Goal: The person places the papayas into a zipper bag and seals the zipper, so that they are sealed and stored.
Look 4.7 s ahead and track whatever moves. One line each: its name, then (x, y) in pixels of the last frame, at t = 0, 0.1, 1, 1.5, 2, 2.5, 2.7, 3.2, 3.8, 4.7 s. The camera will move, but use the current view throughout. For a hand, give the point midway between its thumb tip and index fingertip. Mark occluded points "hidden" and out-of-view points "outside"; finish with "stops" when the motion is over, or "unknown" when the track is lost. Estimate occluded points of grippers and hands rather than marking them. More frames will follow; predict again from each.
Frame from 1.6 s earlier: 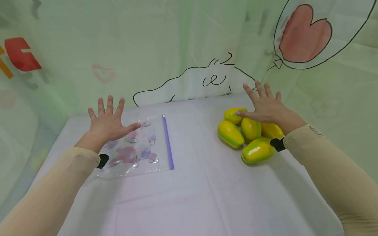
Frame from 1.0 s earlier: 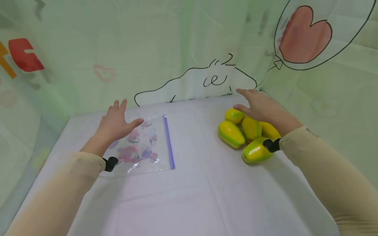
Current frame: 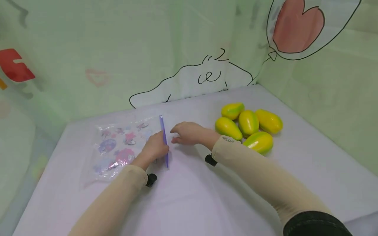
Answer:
left hand: (173, 139) (173, 141) (168, 143) (166, 155) (168, 158) (167, 158) (167, 157) (166, 158) (166, 160) (167, 161)
right hand: (181, 137) (177, 142) (175, 146) (175, 145) (174, 144) (175, 144) (179, 139) (233, 111) (279, 114) (284, 117)

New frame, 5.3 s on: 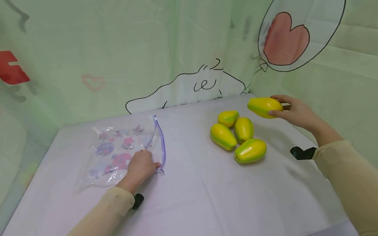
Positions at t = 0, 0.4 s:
yellow-green papaya: (265, 108) (230, 104)
right hand: (277, 104) (247, 101)

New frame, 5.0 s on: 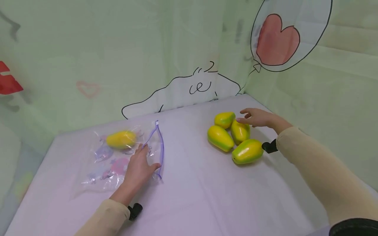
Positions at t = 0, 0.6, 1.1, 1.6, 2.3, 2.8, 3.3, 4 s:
yellow-green papaya: (240, 131) (245, 125) (246, 112) (211, 116) (165, 138) (157, 140) (150, 139) (138, 137)
right hand: (247, 117) (253, 117) (254, 103) (223, 109) (179, 132) (173, 137) (168, 137) (161, 136)

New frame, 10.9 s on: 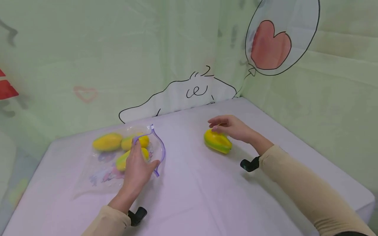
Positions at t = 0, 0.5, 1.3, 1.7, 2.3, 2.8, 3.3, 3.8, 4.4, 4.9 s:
yellow-green papaya: (218, 142) (218, 142) (215, 138) (216, 132) (188, 138) (168, 144) (161, 147) (160, 146) (159, 149) (150, 155)
right hand: (219, 126) (218, 129) (213, 131) (219, 122) (201, 128) (185, 139) (179, 141) (176, 142) (175, 143) (165, 151)

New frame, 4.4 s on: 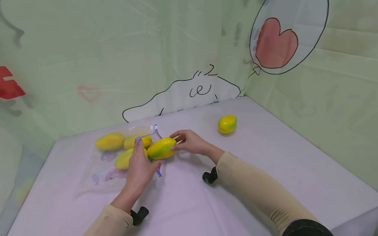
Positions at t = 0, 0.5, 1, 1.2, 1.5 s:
yellow-green papaya: (162, 149) (152, 154) (138, 164) (126, 169) (126, 169)
right hand: (178, 143) (168, 151) (162, 155) (164, 154) (175, 146)

